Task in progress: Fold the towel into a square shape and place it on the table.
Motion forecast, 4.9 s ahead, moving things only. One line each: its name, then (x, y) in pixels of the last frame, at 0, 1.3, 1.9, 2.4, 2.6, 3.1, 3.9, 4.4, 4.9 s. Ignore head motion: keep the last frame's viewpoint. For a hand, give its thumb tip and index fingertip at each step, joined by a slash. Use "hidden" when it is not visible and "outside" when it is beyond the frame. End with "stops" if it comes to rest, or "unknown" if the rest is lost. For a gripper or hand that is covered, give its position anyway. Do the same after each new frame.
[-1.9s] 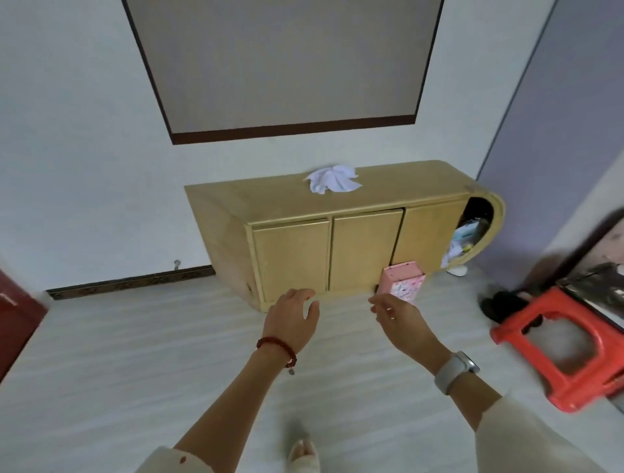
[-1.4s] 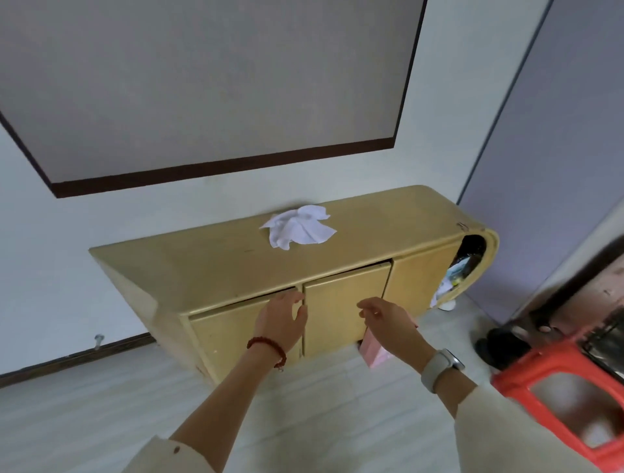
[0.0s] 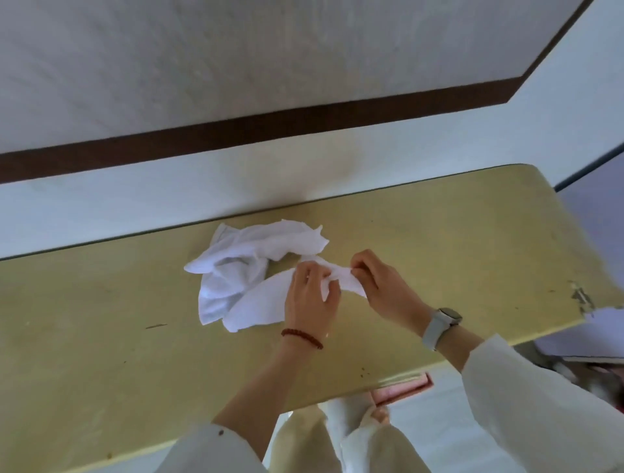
white towel with small red tag: (285, 294) (508, 236) (474, 261) (460, 260) stops
left hand: (334, 280)/(327, 280) (430, 248)/(434, 256) (413, 220)/(414, 224) (409, 216)/(413, 220) (410, 213)/(409, 217) (410, 214)/(407, 217) (440, 259)/(435, 240) (415, 241)/(404, 230) (412, 241)/(410, 224)
right hand: (354, 266)/(353, 271) (556, 299)/(543, 299) (535, 260)/(527, 258) (517, 258)/(509, 256) (517, 259)/(509, 256) (518, 258)/(510, 256) (477, 272)/(483, 257) (514, 270)/(512, 270) (519, 264)/(518, 269)

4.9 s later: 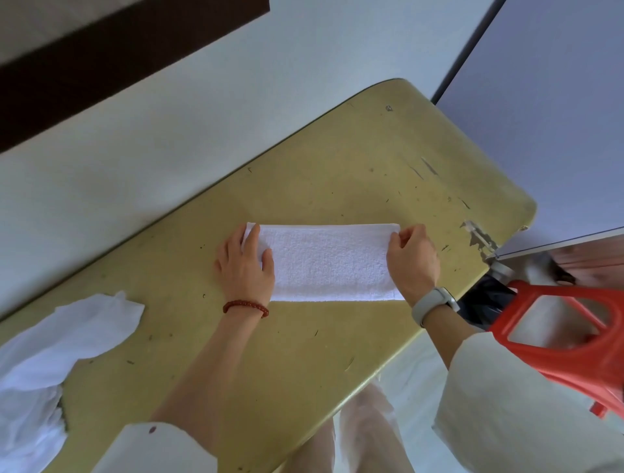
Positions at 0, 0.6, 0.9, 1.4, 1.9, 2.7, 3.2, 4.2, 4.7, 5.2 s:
white towel with small red tag: (328, 262) (331, 261) (332, 260) (291, 291) (293, 288) (287, 282) (297, 271) (307, 284) (308, 286) (303, 290)
left hand: (264, 253)/(255, 230) (281, 256)/(259, 228) (297, 287)/(293, 261) (259, 248)/(259, 229) (264, 284)/(246, 256) (237, 231)/(236, 220) (251, 240)/(252, 231) (289, 331)/(289, 327) (281, 334)/(289, 335) (275, 289)/(275, 264)
right hand: (398, 232)/(399, 237) (406, 231)/(402, 223) (374, 263)/(378, 241) (341, 326)/(342, 331) (277, 211)/(273, 190) (269, 201)/(268, 201) (321, 214)/(309, 213) (359, 302)/(351, 303) (362, 308)/(357, 308) (330, 273)/(317, 249)

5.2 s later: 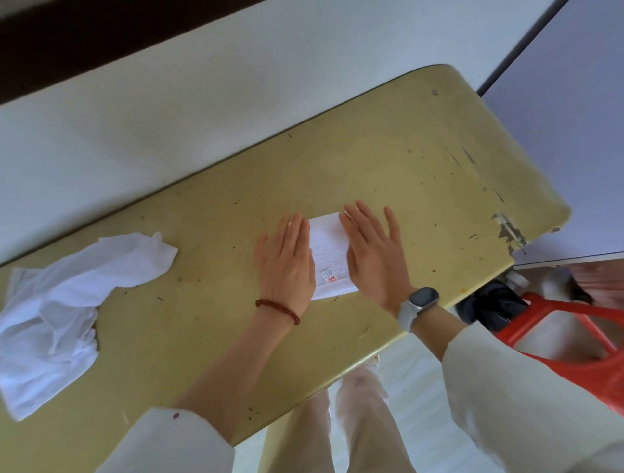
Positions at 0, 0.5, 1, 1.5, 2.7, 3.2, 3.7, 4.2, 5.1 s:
white towel with small red tag: (329, 256) (327, 254) (340, 252) (345, 257) outside outside hidden hidden hidden
left hand: (302, 250)/(304, 228) (311, 256)/(298, 232) (322, 295)/(311, 301) (307, 276)/(311, 261) outside unknown
right hand: (358, 241)/(347, 218) (340, 254)/(339, 233) (381, 250)/(365, 230) (381, 275)/(378, 290) (240, 464)/(231, 465) outside unknown

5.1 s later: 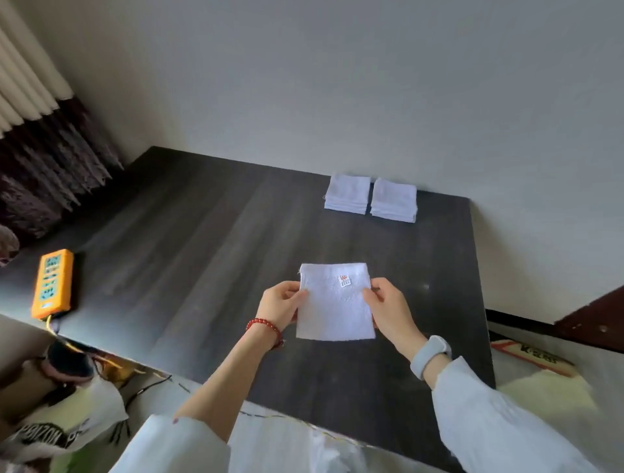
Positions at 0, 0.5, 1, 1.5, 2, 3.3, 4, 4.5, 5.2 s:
white towel with small red tag: (335, 301) (349, 185) (348, 189) (348, 191) (347, 164) hidden hidden hidden hidden
left hand: (306, 292)/(310, 290) (335, 175)/(335, 178) (333, 174)/(332, 177) (341, 180)/(338, 170) (345, 142)/(345, 138) unknown
right hand: (363, 288)/(360, 291) (367, 176)/(365, 179) (369, 181)/(367, 183) (357, 189)/(362, 177) (381, 147)/(377, 147) unknown

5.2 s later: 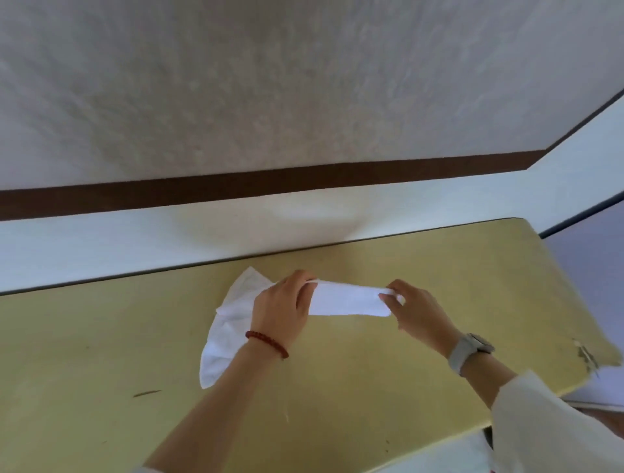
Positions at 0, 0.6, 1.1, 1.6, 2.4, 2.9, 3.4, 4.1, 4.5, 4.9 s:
plain white towel: (346, 298) outside (493, 332) (477, 338) (472, 331) (465, 337) (461, 336) (501, 330) (499, 336) (490, 339)
left hand: (311, 278)/(313, 280) (609, 139)/(609, 139) (426, 318)/(428, 320) (444, 277)/(442, 275) (455, 284)/(453, 272) (455, 317)/(451, 302) (423, 298)/(407, 286) (501, 297)/(498, 293) (512, 361)/(520, 355) (487, 377)/(516, 380)
right hand: (383, 293)/(384, 298) outside (547, 405)/(532, 395) (547, 356)/(542, 350) (528, 344)/(520, 328) (509, 355)/(510, 341) (501, 354)/(498, 341) (535, 340)/(523, 328) (532, 338)/(525, 329) (532, 345)/(520, 336)

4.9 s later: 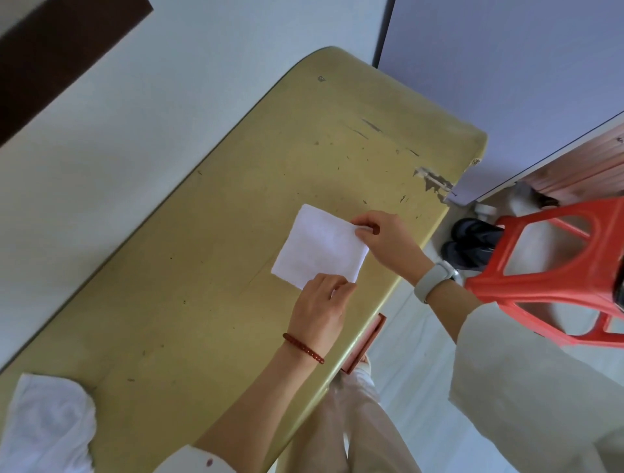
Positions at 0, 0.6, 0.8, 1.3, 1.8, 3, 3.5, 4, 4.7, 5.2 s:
plain white towel: (321, 251) (320, 251) (318, 251) (318, 255) (315, 253) (316, 263) (309, 284) outside hidden hidden
left hand: (334, 296)/(352, 286) (327, 302)/(342, 297) (324, 300)/(332, 293) (300, 280)/(282, 249) (272, 284)/(275, 282) (270, 309)/(287, 288) (293, 335)/(289, 326) outside unknown
right hand: (361, 226)/(350, 222) (366, 239)/(360, 239) (364, 231)/(355, 226) (317, 245)/(316, 221) (338, 289)/(339, 282) (339, 309)/(342, 304) (332, 310)/(328, 313) outside unknown

